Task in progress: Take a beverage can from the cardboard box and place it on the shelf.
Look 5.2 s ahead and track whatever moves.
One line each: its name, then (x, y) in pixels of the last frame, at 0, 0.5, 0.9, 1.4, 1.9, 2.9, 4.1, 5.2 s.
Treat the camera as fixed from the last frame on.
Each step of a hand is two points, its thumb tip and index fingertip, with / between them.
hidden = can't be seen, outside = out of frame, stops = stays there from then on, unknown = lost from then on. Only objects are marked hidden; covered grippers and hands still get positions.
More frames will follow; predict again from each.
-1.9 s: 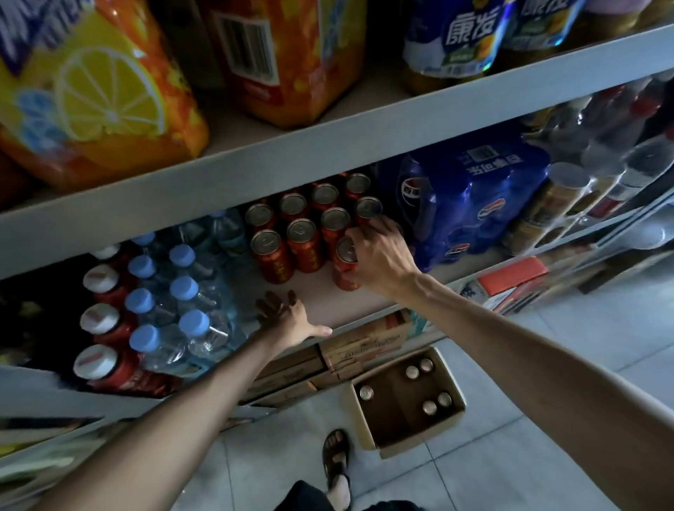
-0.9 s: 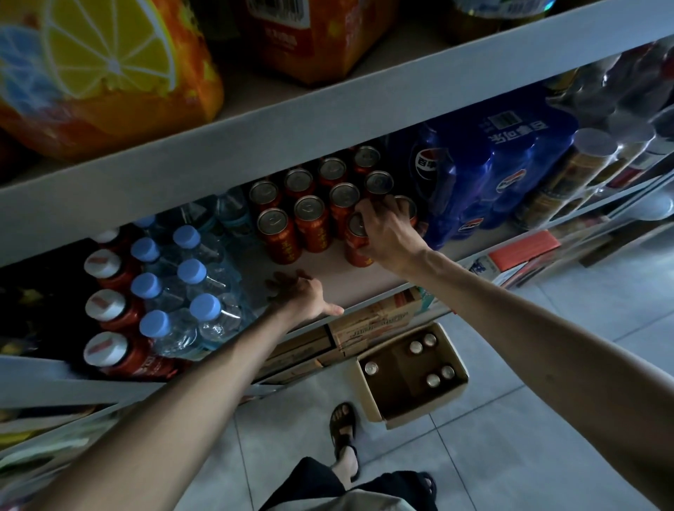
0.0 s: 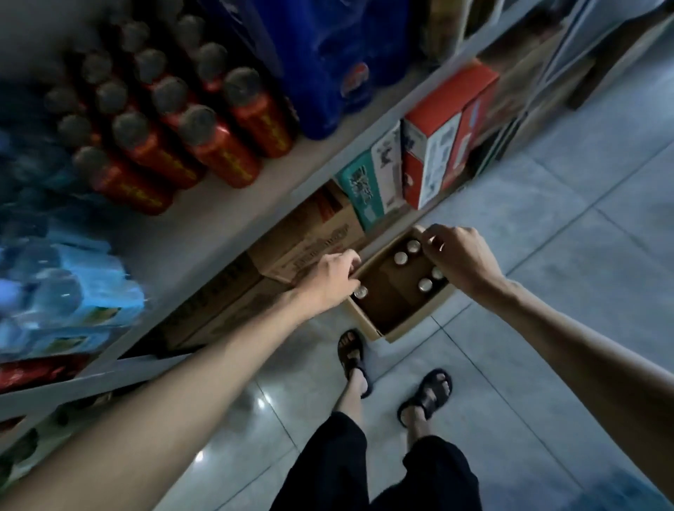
red beverage can: (400, 259) (400, 259) (397, 261) (397, 277) (416, 265) (225, 196) (191, 178) (191, 181)
left hand: (358, 282)/(357, 265) (366, 304)/(366, 269) (366, 310)/(369, 271) (370, 297)/(370, 269) (415, 282)/(414, 264) (243, 232)/(203, 147) (208, 265)/(167, 235) (231, 270)/(227, 240)
right hand: (431, 247)/(426, 249) (420, 278)/(423, 264) (400, 264)/(396, 251) (398, 270)/(406, 268) (423, 248)/(425, 251) (165, 173)/(210, 149) (179, 199)/(170, 142) (291, 243)/(278, 197)

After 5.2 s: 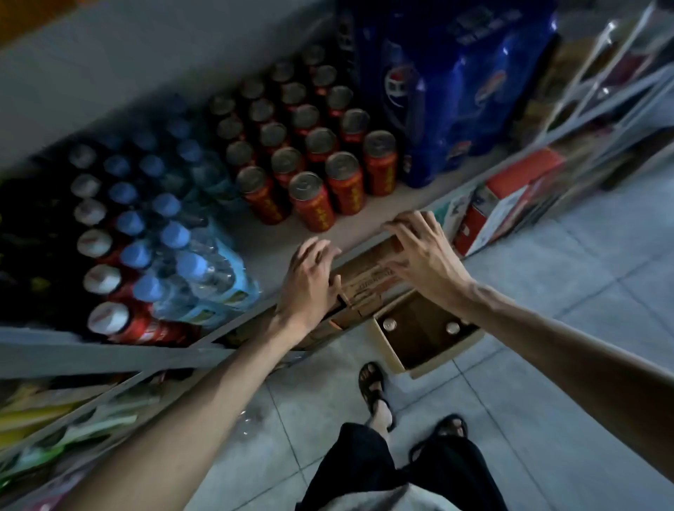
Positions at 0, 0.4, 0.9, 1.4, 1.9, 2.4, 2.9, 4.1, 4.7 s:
red beverage can: (390, 326) (390, 326) (390, 326) (393, 324) (421, 319) (459, 273) (408, 242) (275, 222) (277, 220)
left hand: (342, 280)/(341, 256) (402, 332)/(398, 318) (390, 343)/(385, 316) (395, 347)/(385, 313) (421, 334)/(413, 308) (460, 301)/(442, 270) (423, 278)/(430, 228) (314, 265)/(272, 256) (313, 267)/(274, 255)
right hand: (395, 267)/(392, 230) (447, 337)/(441, 320) unknown

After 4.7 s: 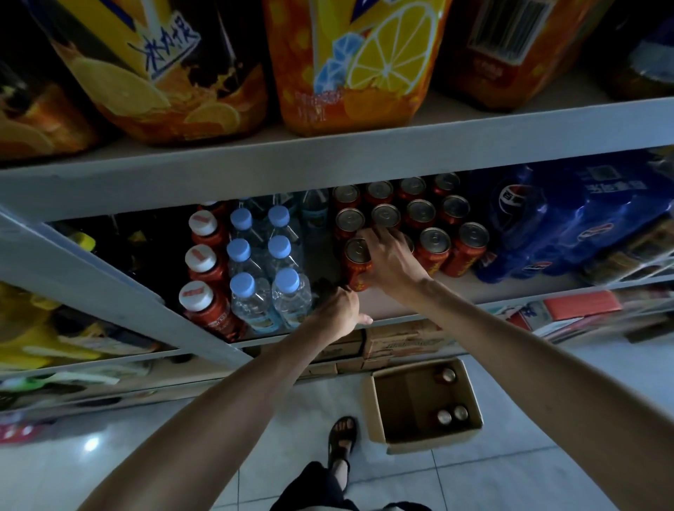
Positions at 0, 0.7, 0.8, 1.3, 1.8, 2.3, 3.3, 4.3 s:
red beverage can: (443, 417) (443, 417) (443, 417) (443, 417) (443, 416) (443, 415) (545, 407) (483, 299)
left hand: (370, 317)/(335, 290) (379, 331)/(368, 305) (414, 357)/(411, 332) (470, 424)/(466, 417) (409, 392)/(419, 369) (401, 387)/(415, 360) (542, 423)/(545, 411) (465, 331)/(460, 290)
right hand: (358, 282)/(360, 234) (431, 321)/(435, 294) (473, 356)/(473, 339) (515, 448)/(511, 443) (442, 417)/(451, 411) (439, 415)/(438, 410) (563, 404)/(554, 393) (477, 304)/(494, 275)

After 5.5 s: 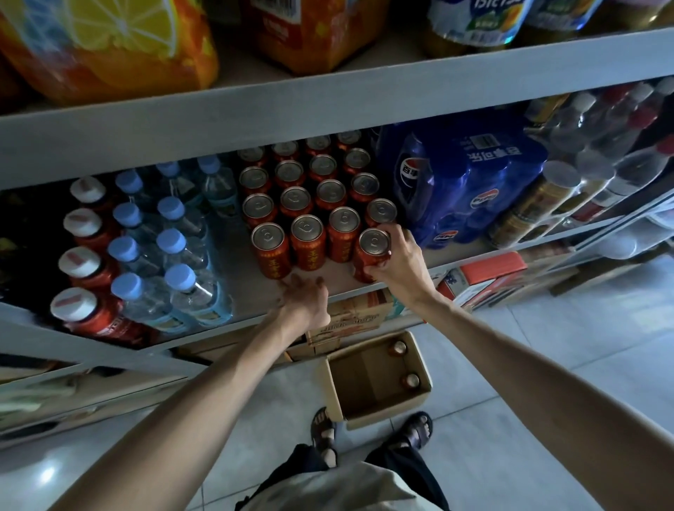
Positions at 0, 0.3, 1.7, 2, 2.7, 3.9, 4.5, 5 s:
red beverage can: (411, 380) (411, 380) hidden (410, 375) (436, 364) (351, 282) (333, 265) (333, 264)
left hand: (320, 315)/(316, 284) (316, 316)/(314, 282) (368, 363)/(371, 338) (367, 366)/(372, 337) (430, 379)/(440, 360) (362, 328)/(343, 287) (302, 327)/(283, 298) (291, 328)/(284, 297)
right hand: (365, 269)/(382, 226) (370, 282)/(400, 230) unknown

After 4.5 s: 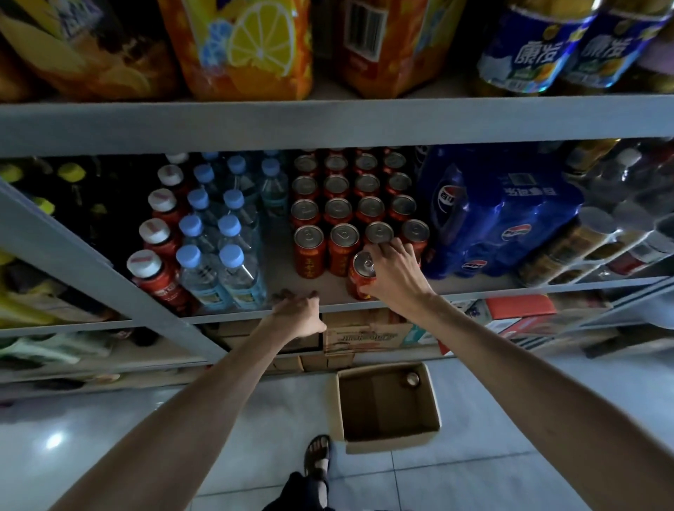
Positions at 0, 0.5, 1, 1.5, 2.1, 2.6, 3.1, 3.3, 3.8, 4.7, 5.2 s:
red beverage can: (412, 379) (412, 379) (412, 379) (412, 379) (415, 381) (409, 386) (455, 405) (491, 396) (492, 348) (324, 271) (328, 278)
left hand: (324, 327)/(311, 298) (314, 326)/(311, 297) (361, 338)/(359, 321) (429, 404)/(430, 389) (385, 387)/(391, 363) (386, 388)/(390, 361) (454, 413)/(448, 401) (489, 413)/(485, 400) (510, 387)/(485, 341) (319, 310)/(301, 290) (319, 305)/(313, 285)
right hand: (364, 292)/(371, 255) (367, 285)/(370, 248) (421, 326)/(417, 311) (479, 432)/(476, 439) (410, 389)/(413, 375) (407, 385)/(412, 381) (463, 404)/(463, 389) (508, 399)/(499, 374) (519, 336)/(506, 305) (321, 281)/(326, 242) (329, 283)/(331, 248)

